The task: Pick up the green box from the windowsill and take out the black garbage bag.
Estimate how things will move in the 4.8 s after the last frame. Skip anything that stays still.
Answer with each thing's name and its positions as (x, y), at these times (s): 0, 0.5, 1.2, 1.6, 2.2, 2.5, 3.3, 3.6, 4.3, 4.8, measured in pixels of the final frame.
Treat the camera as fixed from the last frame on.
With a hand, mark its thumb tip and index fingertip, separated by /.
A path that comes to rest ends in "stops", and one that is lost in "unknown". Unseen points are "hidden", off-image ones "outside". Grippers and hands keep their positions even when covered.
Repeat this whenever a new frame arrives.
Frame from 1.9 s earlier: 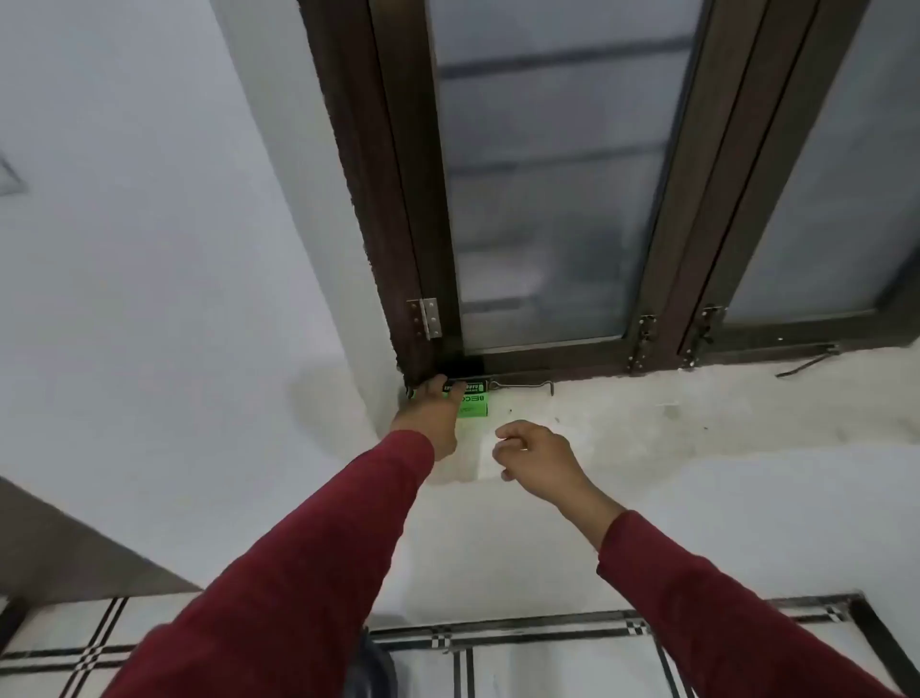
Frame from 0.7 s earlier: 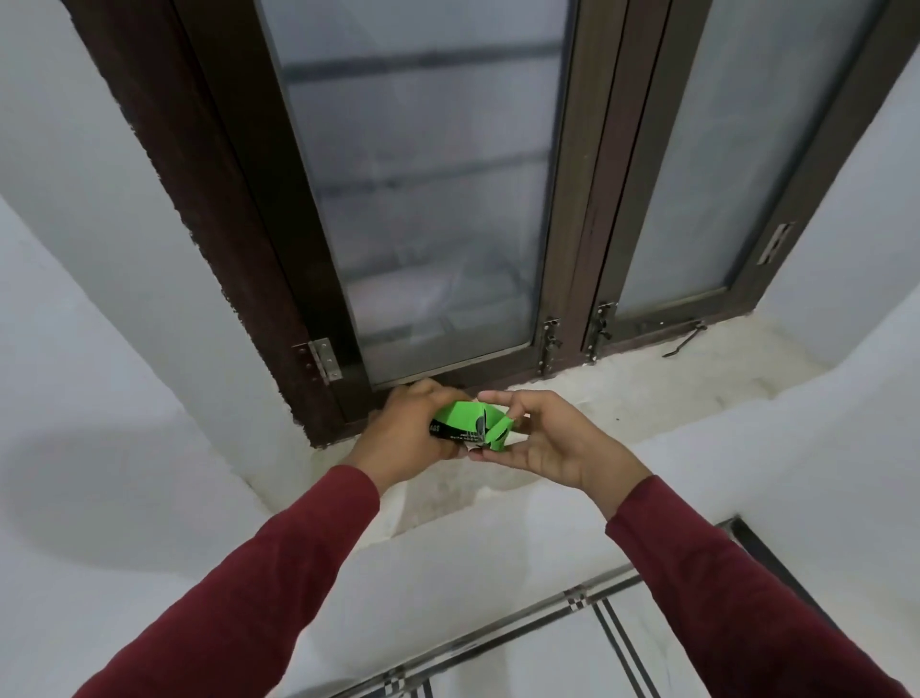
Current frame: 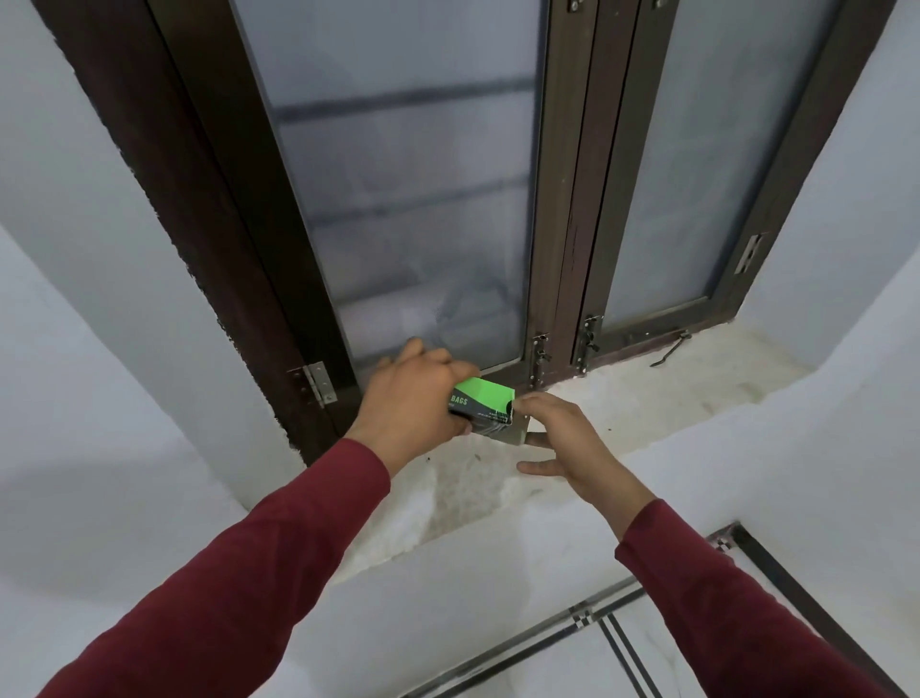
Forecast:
green and black cardboard box: (480, 402) (505, 388) (436, 442) (386, 457) stops
roll of black garbage bags: hidden hidden (529, 416) (466, 438) (451, 474) (441, 471) (439, 473) (442, 483) (442, 482) (450, 483)
single black garbage bag: hidden hidden hidden hidden (482, 450) (483, 460) (490, 471) (499, 463) (496, 466) (499, 474)
left hand: (473, 422)/(479, 362) (481, 385)/(499, 355) (434, 452)/(412, 413) (472, 420)/(477, 430) (456, 446)/(466, 442) (448, 456)/(468, 444) (445, 450)/(466, 441) (455, 453)/(473, 452) (445, 457)/(471, 450) (455, 457)/(475, 454)
right hand: (515, 406)/(507, 411) (522, 417)/(501, 407) (549, 420)/(552, 418) (475, 447)/(470, 456) (506, 462)/(491, 439) (482, 446)/(508, 440) (496, 445)/(499, 430) (527, 456)/(495, 423) (516, 440)/(519, 437) (493, 452)/(521, 437)

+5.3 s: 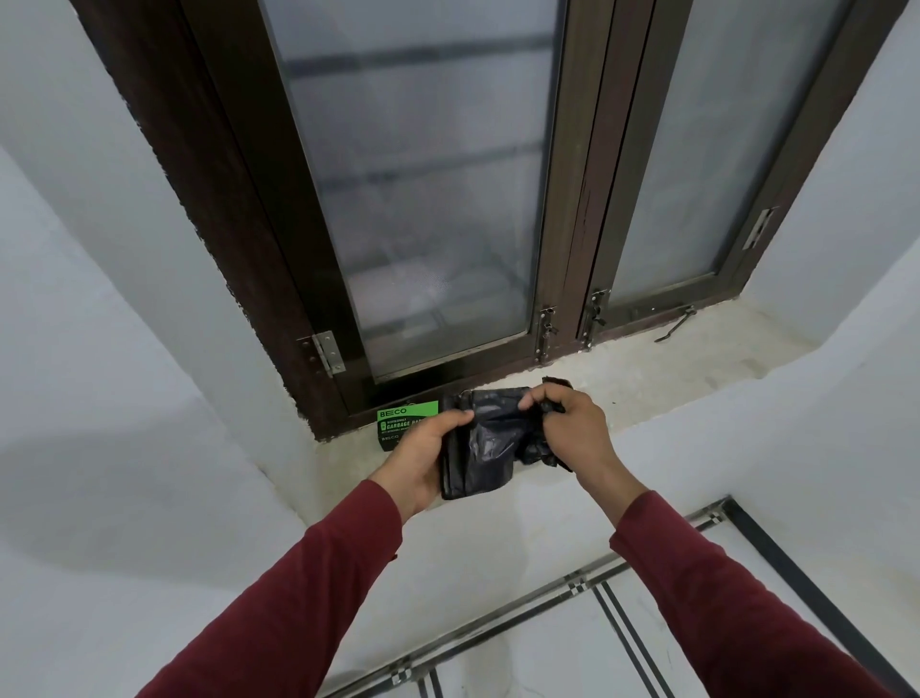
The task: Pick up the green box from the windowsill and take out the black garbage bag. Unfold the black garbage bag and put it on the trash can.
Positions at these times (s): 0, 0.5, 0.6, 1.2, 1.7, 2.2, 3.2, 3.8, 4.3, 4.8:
roll of black garbage bags: (453, 452) (449, 450) (448, 450) (451, 455) (451, 456) (447, 463) (465, 436) (454, 425) (459, 426) (496, 399)
single black garbage bag: (513, 435) (503, 435) (506, 437) (501, 446) (507, 446) (517, 461) (533, 430) (522, 399) (533, 395) (596, 374)
left hand: (476, 419)/(484, 423) (460, 421)/(483, 421) (460, 423)/(482, 422) (454, 422)/(478, 422) (478, 427)/(480, 421) (481, 435)/(479, 431) (495, 406)/(492, 398) (453, 390)/(468, 386) (449, 400)/(443, 389) (481, 384)/(472, 376)
right hand: (560, 426)/(522, 411) (502, 420)/(526, 417) (507, 417)/(528, 419) (489, 420)/(519, 413) (517, 434)/(498, 405) (495, 442)/(505, 436) (540, 414)/(538, 412) (555, 385)/(542, 367) (561, 381)/(545, 364) (514, 386)/(496, 395)

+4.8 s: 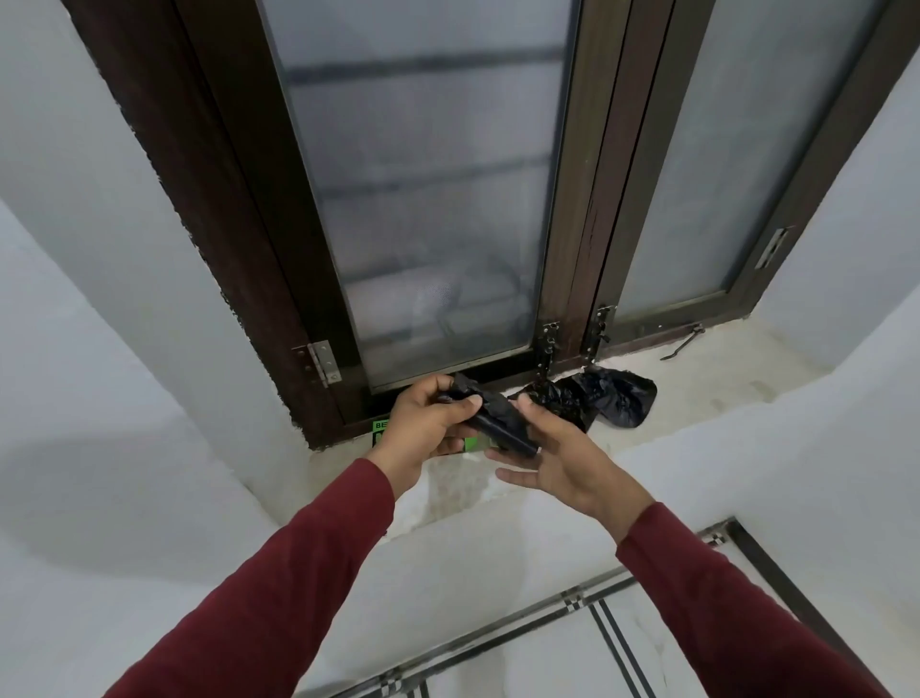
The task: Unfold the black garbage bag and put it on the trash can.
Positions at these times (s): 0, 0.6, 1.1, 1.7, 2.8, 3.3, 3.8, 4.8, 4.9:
green and black cardboard box: (381, 429) (381, 429) (381, 429) (448, 437) (395, 469) (389, 466) (394, 462) stops
roll of black garbage bags: (493, 417) (483, 415) (497, 425) (499, 413) (442, 390) (425, 408) hidden hidden hidden
left hand: (478, 401)/(469, 392) (470, 395)/(460, 401) (473, 394)/(473, 389) (423, 452)/(457, 415) (434, 433)/(415, 409) (439, 459)/(409, 402) (425, 442)/(396, 406) (422, 453)/(391, 420) (423, 453)/(391, 419)
right hand: (512, 405)/(493, 412) (512, 430)/(510, 416) (475, 413)/(480, 378) (507, 409)/(505, 406) (466, 375)/(449, 372) (423, 406)/(409, 394) (445, 369)/(428, 364) (399, 415)/(403, 412) (399, 415)/(401, 413)

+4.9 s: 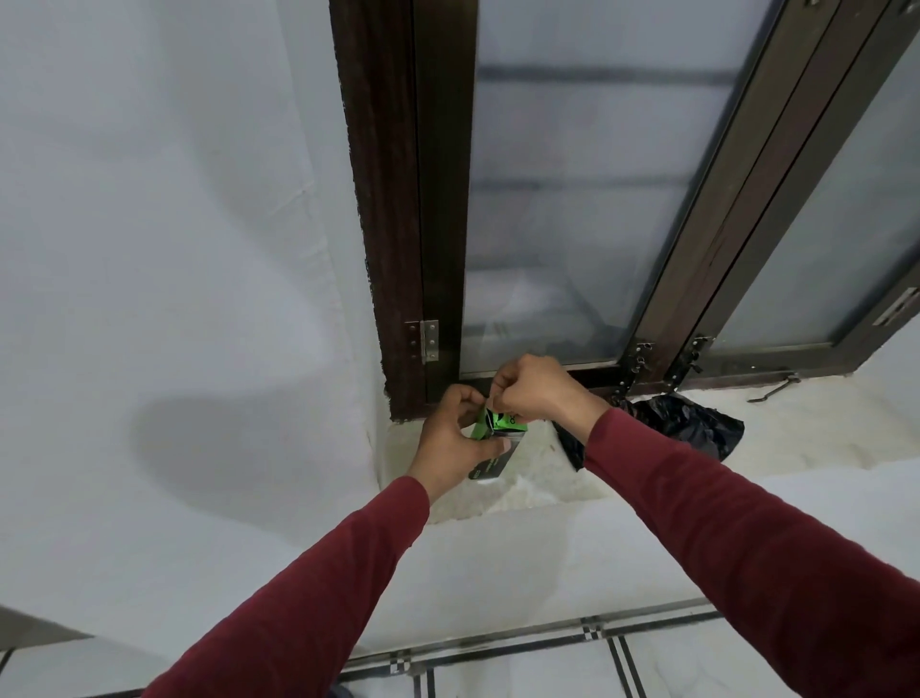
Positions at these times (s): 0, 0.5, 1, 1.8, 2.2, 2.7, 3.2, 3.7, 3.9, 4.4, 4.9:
green and black cardboard box: (496, 443) (489, 441) (473, 440) (437, 444) stops
single black garbage bag: (673, 420) (673, 420) (673, 420) (721, 411) (781, 391) (778, 623) outside hidden hidden hidden hidden
left hand: (509, 443)/(484, 405) (502, 433)/(491, 399) (432, 429)/(429, 424) (566, 457)/(561, 401) (615, 367)/(611, 359) (617, 402)/(620, 407) (556, 663)/(523, 616) outside outside unknown
right hand: (493, 403)/(494, 402) (499, 396)/(495, 392) (488, 439)/(508, 426) (613, 434)/(596, 426) (623, 427)/(618, 410) (632, 491)/(613, 481) (562, 694)/(546, 666) outside outside outside unknown

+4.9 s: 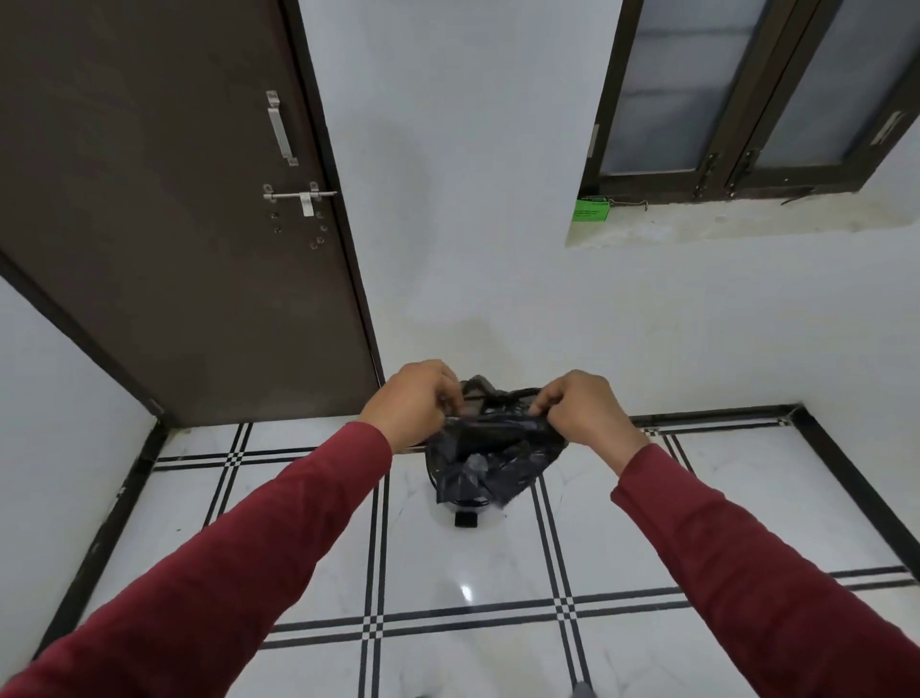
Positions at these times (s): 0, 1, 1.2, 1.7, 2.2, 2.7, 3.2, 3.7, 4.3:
single black garbage bag: (492, 443) (421, 404) (426, 390) (444, 385) (470, 309) (476, 341) (478, 359) (481, 397) (485, 441)
left hand: (431, 409)/(465, 412) (401, 412)/(426, 343) (399, 401)/(421, 329) (353, 392)/(373, 340) (376, 371)/(393, 291) (381, 365)/(392, 288) (378, 381)/(377, 300) (386, 390)/(385, 315) (413, 408)/(397, 342)
right hand: (561, 415)/(529, 410) (462, 413)/(469, 410) (471, 402)/(476, 412) (510, 388)/(501, 374) (538, 328)/(549, 300) (529, 336)/(552, 309) (550, 350)/(556, 313) (555, 358)/(552, 331) (565, 381)/(547, 369)

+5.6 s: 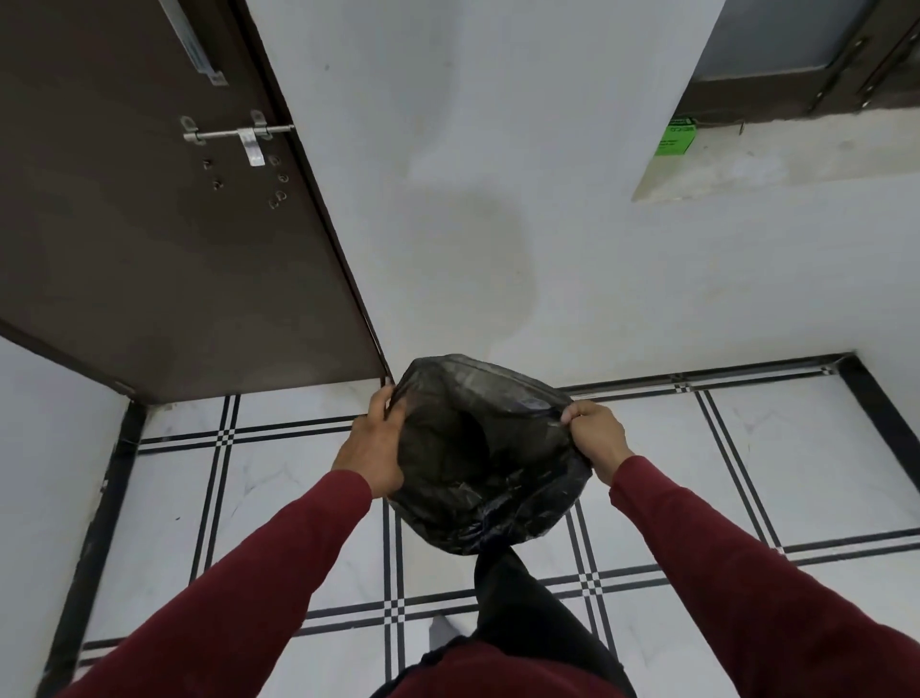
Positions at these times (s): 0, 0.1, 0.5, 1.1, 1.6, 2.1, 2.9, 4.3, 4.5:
single black garbage bag: (486, 455) (488, 455) (499, 484) (490, 420) (484, 440) (491, 429) (493, 430) (484, 441) (487, 442)
left hand: (393, 475)/(406, 401) (400, 479)/(413, 409) (423, 486)/(423, 432) (433, 429)/(425, 393) (441, 452)/(448, 413) (446, 431)/(454, 397) (434, 435)/(429, 425) (445, 476)/(442, 472) (446, 480)/(446, 485)
right hand: (575, 430)/(558, 426) (557, 426)/(550, 429) (581, 442)/(574, 441) (545, 421)/(554, 399) (522, 452)/(518, 424) (534, 430)/(534, 407) (548, 452)/(542, 444) (517, 484)/(515, 477) (520, 478)/(520, 475)

